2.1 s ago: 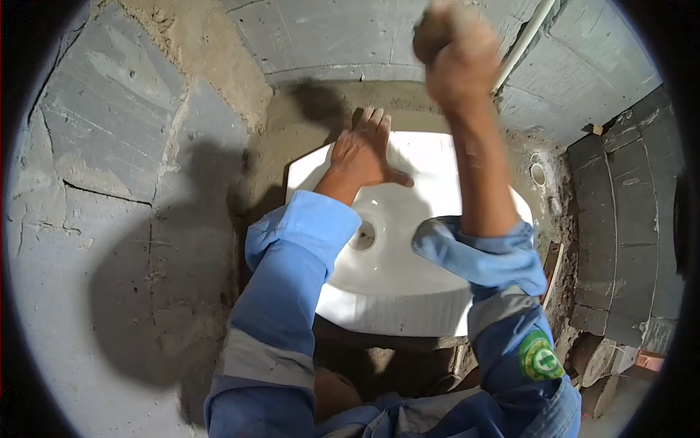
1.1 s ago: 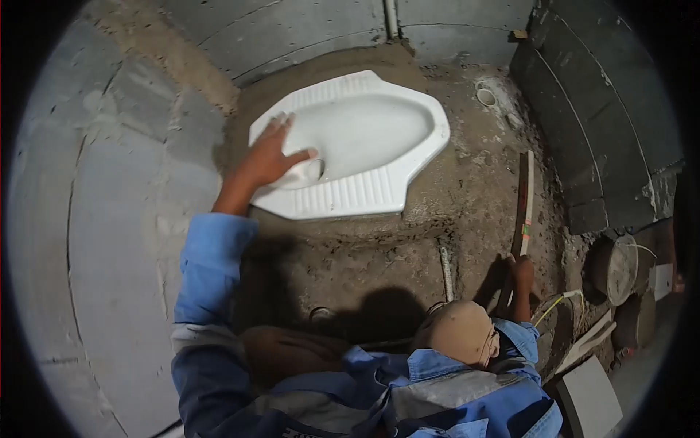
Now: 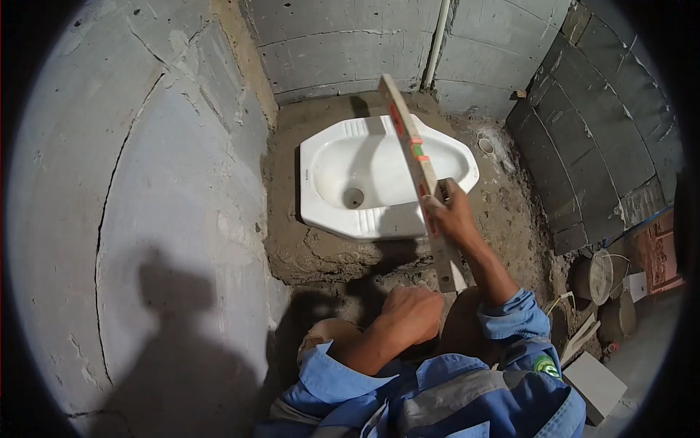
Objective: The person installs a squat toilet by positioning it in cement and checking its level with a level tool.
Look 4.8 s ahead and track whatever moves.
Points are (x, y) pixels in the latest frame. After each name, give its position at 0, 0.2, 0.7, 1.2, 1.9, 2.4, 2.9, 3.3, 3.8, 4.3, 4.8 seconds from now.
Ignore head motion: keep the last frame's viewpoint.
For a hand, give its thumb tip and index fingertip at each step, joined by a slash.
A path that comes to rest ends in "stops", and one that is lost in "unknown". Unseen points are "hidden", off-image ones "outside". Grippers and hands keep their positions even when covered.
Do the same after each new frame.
long spirit level with orange vials: (417, 151) (400, 162) (397, 166) stops
left hand: (431, 316)/(422, 313) (433, 316)/(423, 310) (444, 324)/(433, 312) (442, 325)/(432, 310) (429, 272)/(421, 264) (407, 256)/(400, 247) (392, 255)/(385, 227) (391, 264)/(382, 232) (379, 210)/(370, 200) (376, 200)/(361, 202) (375, 200)/(359, 202)
right hand: (426, 197)/(435, 195) (406, 207)/(418, 202) (397, 209)/(415, 194) (437, 192)/(445, 188) (429, 200)/(433, 196) (420, 210)/(426, 205) (430, 186)/(431, 183) (418, 200)/(419, 194) (417, 200)/(419, 197) (423, 181)/(425, 181) (425, 177)/(427, 174)

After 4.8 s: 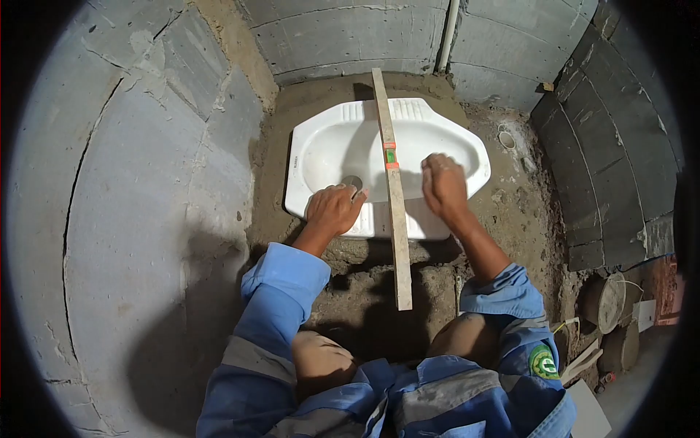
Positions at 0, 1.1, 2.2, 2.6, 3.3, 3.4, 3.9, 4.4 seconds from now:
right hand: (424, 171)/(426, 168) (419, 176)/(424, 172) (433, 112)/(439, 129) (430, 160)/(426, 178) (455, 143)/(445, 159) (484, 123)/(470, 140) (461, 140)/(456, 154) (482, 122)/(476, 135)

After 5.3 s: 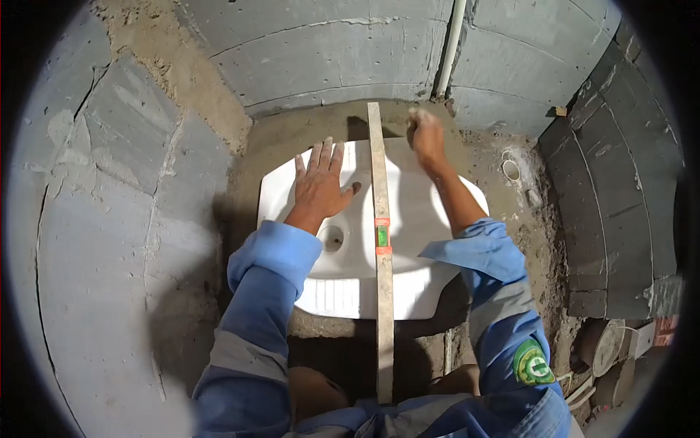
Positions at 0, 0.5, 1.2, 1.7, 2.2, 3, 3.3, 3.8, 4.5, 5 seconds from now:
long spirit level with orange vials: (383, 235) (382, 234) (396, 208) (382, 206) (384, 207) (384, 207) (384, 207) (384, 207) (402, 210) (387, 242)
left hand: (356, 183)/(339, 142) (355, 193)/(336, 147) (242, 247)/(225, 219) (262, 258)/(243, 229) (280, 267)/(262, 235) (308, 271)/(292, 239) (307, 271)/(292, 239) (305, 272)/(290, 240) (306, 272)/(290, 239) (335, 285)/(323, 250)
right hand: (418, 105)/(413, 123) (383, 203)/(399, 205) (415, 230)/(414, 208) (406, 227)/(395, 180) (469, 244)/(487, 218) (468, 251)/(479, 235) (468, 251)/(479, 235) (468, 246)/(479, 227) (426, 243)/(442, 221) (386, 283)/(402, 262)

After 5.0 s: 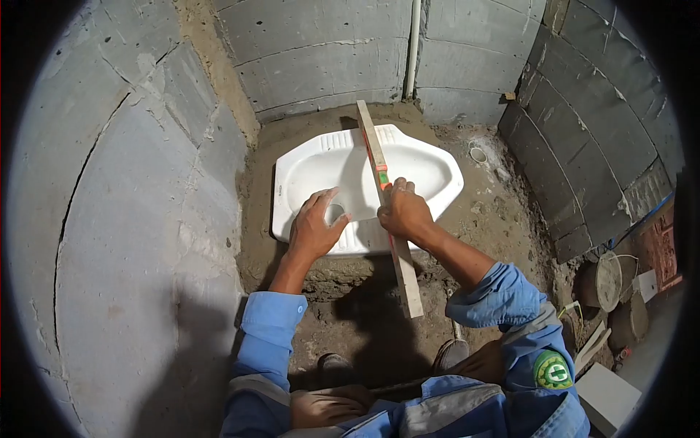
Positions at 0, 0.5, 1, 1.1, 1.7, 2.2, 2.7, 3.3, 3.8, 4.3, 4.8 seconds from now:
left hand: (347, 215)/(335, 190) (369, 218)/(364, 210) (364, 215)/(360, 205) (362, 216)/(360, 207) (363, 213)/(357, 205) (365, 211)/(356, 206) (363, 212)/(356, 207) (366, 212)/(356, 214) (364, 216)/(357, 213) (367, 214)/(357, 217) (365, 211)/(357, 220)
right hand: (387, 212)/(397, 198) (424, 175)/(429, 176) (408, 190)/(413, 187) (409, 189)/(413, 188) (411, 181)/(412, 171) (436, 147)/(433, 164) (424, 168)/(426, 190) (409, 182)/(410, 201) (406, 194)/(408, 209) (422, 146)/(422, 168) (382, 110)/(380, 121)

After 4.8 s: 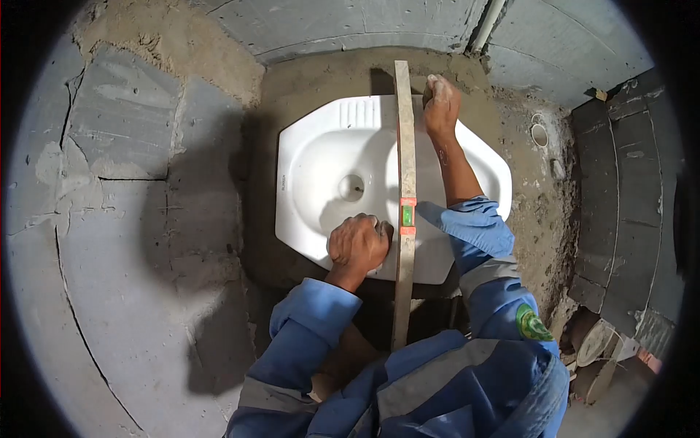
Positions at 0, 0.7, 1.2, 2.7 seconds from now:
right hand: (434, 79)/(428, 92) (450, 111)/(445, 129) (476, 209)/(469, 225) (435, 226)/(435, 233)

